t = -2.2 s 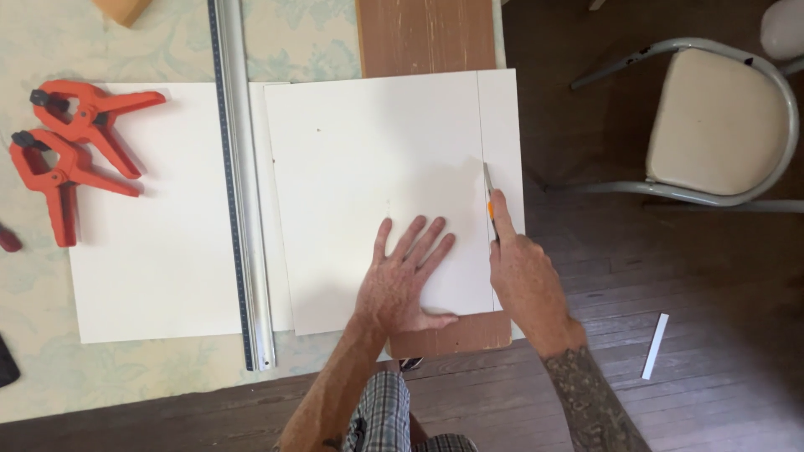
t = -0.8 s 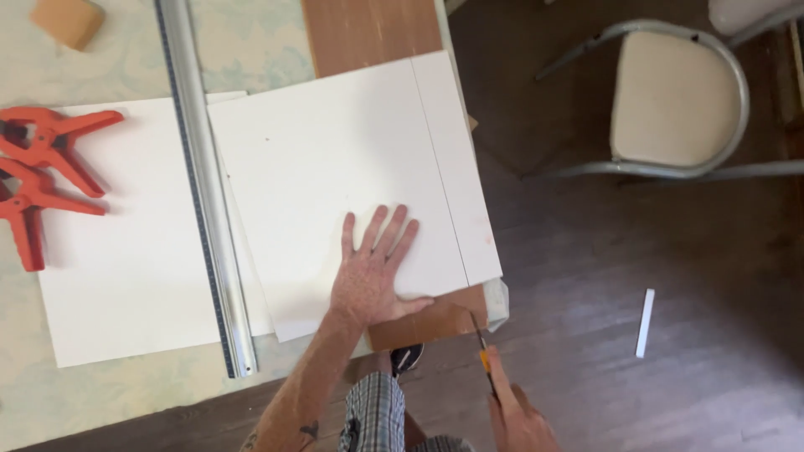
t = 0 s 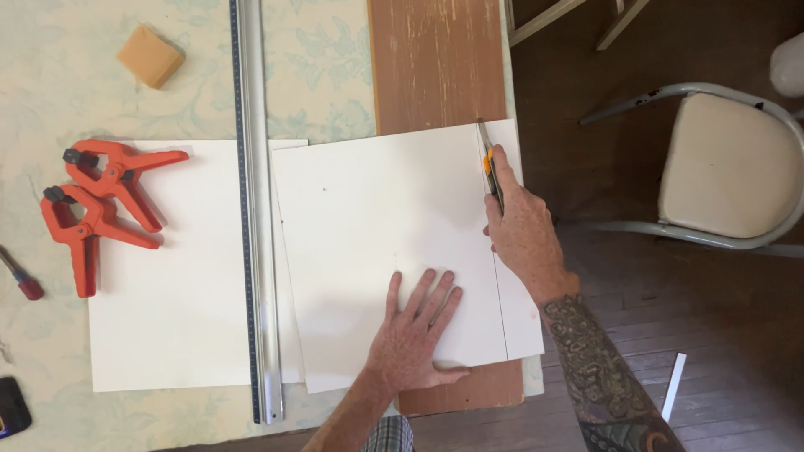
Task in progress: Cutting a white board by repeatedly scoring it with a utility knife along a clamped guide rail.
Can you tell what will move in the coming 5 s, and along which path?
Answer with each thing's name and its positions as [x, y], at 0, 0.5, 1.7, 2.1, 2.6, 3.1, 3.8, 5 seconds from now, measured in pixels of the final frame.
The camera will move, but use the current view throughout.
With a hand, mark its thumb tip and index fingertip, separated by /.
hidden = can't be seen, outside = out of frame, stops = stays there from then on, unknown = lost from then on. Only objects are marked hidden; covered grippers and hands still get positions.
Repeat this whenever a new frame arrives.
orange and black utility knife: [489, 166] [487, 162] [488, 247] [499, 315] [506, 238] [481, 162] stops
white board with dark speck: [402, 255] [401, 255] [393, 253] [385, 247] [391, 256] [398, 257] stops
right hand: [493, 199]/[492, 149] [491, 197]/[490, 146] [493, 278]/[488, 222] [503, 355]/[504, 300] [505, 278]/[513, 222] [484, 196]/[484, 142] [483, 194]/[485, 140] [481, 200]/[483, 148]

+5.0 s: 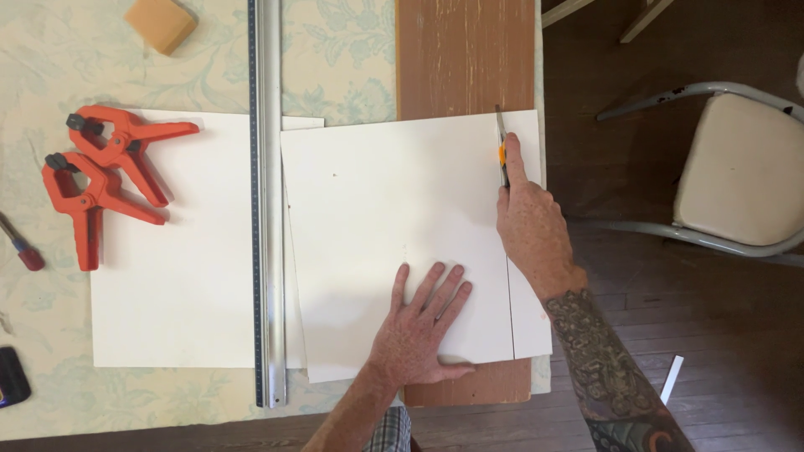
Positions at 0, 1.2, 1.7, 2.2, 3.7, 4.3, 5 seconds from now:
orange and black utility knife: [502, 154] [509, 207] [576, 259] [593, 243] hidden outside [84, 402]
white board with dark speck: [413, 246] [397, 249] [391, 260] [380, 253] stops
narrow white board strip: hidden [527, 245] [525, 242] [525, 245] [196, 435] outside outside
left hand: [477, 370]/[469, 283] [472, 367]/[468, 283] [473, 377]/[459, 291] [377, 348]/[343, 311] outside outside [151, 380]/[158, 380]
right hand: [503, 192]/[509, 137] [511, 240]/[523, 183] [538, 287]/[561, 283] [539, 269]/[554, 267] unknown

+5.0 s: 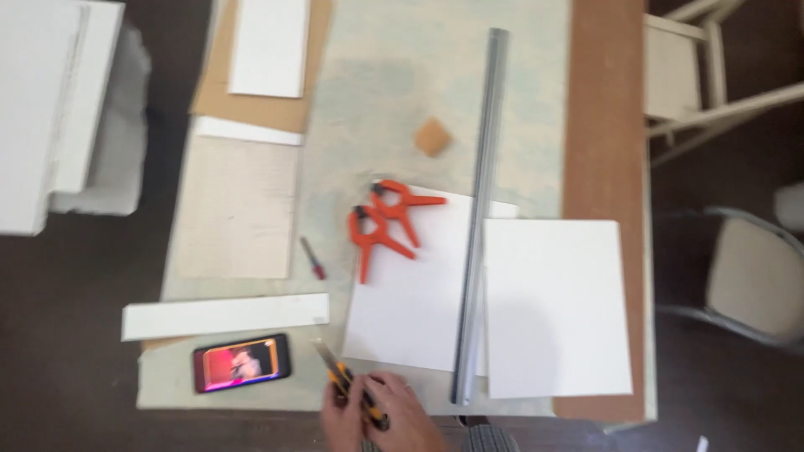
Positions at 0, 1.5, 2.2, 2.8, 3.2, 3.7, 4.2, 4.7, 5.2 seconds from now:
orange and black utility knife: [349, 383] [335, 350] stops
white board with dark speck: [555, 308] [565, 238] [470, 114] [433, 110] [432, 96] [302, 52] [288, 57] [318, 73] [318, 73]
stack of tan and white boards: [261, 60] [261, 60] [261, 60] [265, 57] [267, 61] [165, 17] [182, 32] [267, 56] [253, 56]
left hand: [359, 380]/[354, 383] [490, 310]/[475, 308] [247, 80]/[191, 70] [201, 84]/[197, 91] [223, 59]/[208, 100] [114, 34]/[98, 74] [134, 47]/[121, 87] [227, 56]/[204, 92] [252, 104]/[235, 98]

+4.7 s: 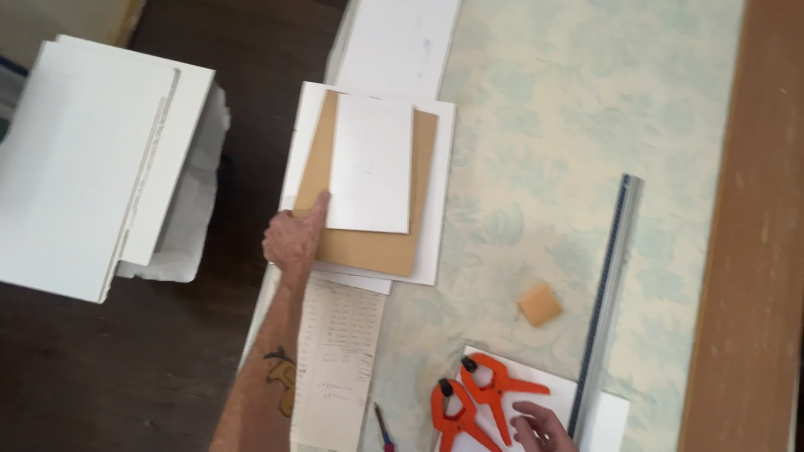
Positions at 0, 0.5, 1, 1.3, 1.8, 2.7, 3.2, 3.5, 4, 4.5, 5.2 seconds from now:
plain white board: [529, 418] [529, 418] [529, 418] [529, 418] outside outside outside outside outside outside outside
long aluminium guide rail: [594, 364] [594, 364] [594, 364] [594, 364] [594, 364] [614, 386] [617, 395] [651, 416] [703, 441] [683, 433] [692, 440]
orange spring clamp: [496, 388] [496, 388] [496, 388] [496, 388] [496, 388] [509, 395] [542, 398] [555, 399] [600, 415] [611, 430] [626, 440]
left hand: [328, 194]/[294, 219] [354, 282]/[336, 268] outside outside outside outside outside outside outside outside outside

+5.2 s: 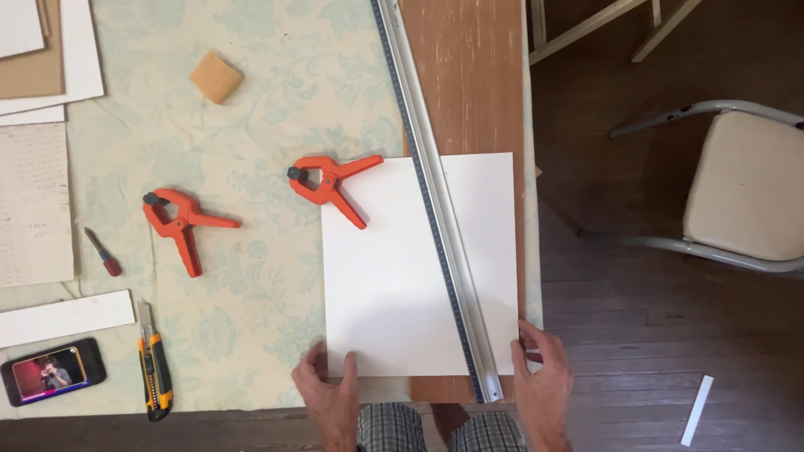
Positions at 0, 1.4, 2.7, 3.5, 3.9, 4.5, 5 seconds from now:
plain white board: [421, 266] [417, 265] [419, 276] [433, 272] stops
long aluminium guide rail: [430, 173] [456, 175] [466, 160] [479, 155] [485, 156] [482, 162] [484, 168]
left hand: [349, 354]/[320, 345] [480, 318]/[463, 249] [443, 393]/[397, 374] [461, 404]/[431, 386] [469, 403]/[436, 386] [385, 360]/[337, 342] [380, 344]/[338, 323]
right hand: [517, 344]/[518, 324] [483, 403]/[489, 366] [492, 369]/[526, 335] [531, 359]/[554, 334] [533, 359]/[556, 335] [534, 381]/[547, 342] [493, 408]/[542, 349]

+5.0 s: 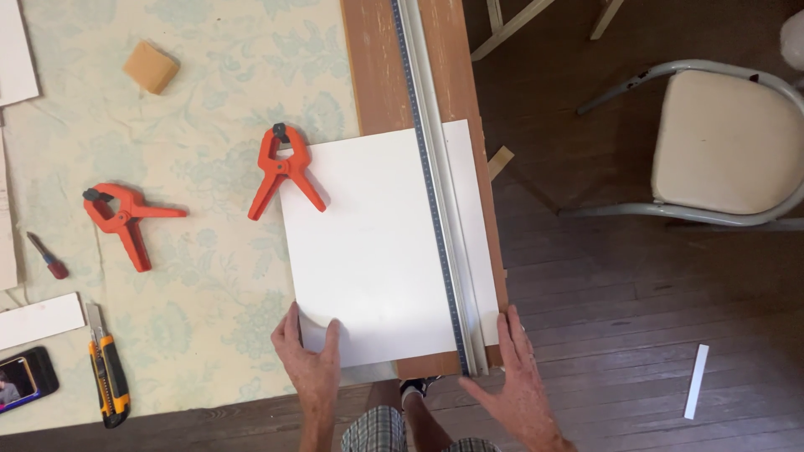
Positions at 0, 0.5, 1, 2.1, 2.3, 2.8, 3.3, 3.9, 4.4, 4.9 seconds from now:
long aluminium guide rail: [431, 138] [429, 143] [430, 144] [447, 144] stops
left hand: [335, 322]/[293, 307] [340, 298]/[291, 288] [451, 290]/[428, 236] [463, 277]/[443, 216] [337, 274]/[278, 258] [355, 284]/[297, 263] [372, 288]/[312, 261] [473, 347]/[471, 260] [475, 347]/[463, 255] [474, 347]/[463, 255]
right hand: [459, 380]/[503, 313] [474, 378]/[503, 314] [471, 382]/[488, 323] [477, 376]/[490, 323] [472, 379]/[498, 316] [471, 376]/[503, 316] [475, 377]/[504, 314] [484, 374]/[501, 318] [499, 333]/[501, 296] [497, 368]/[504, 301]

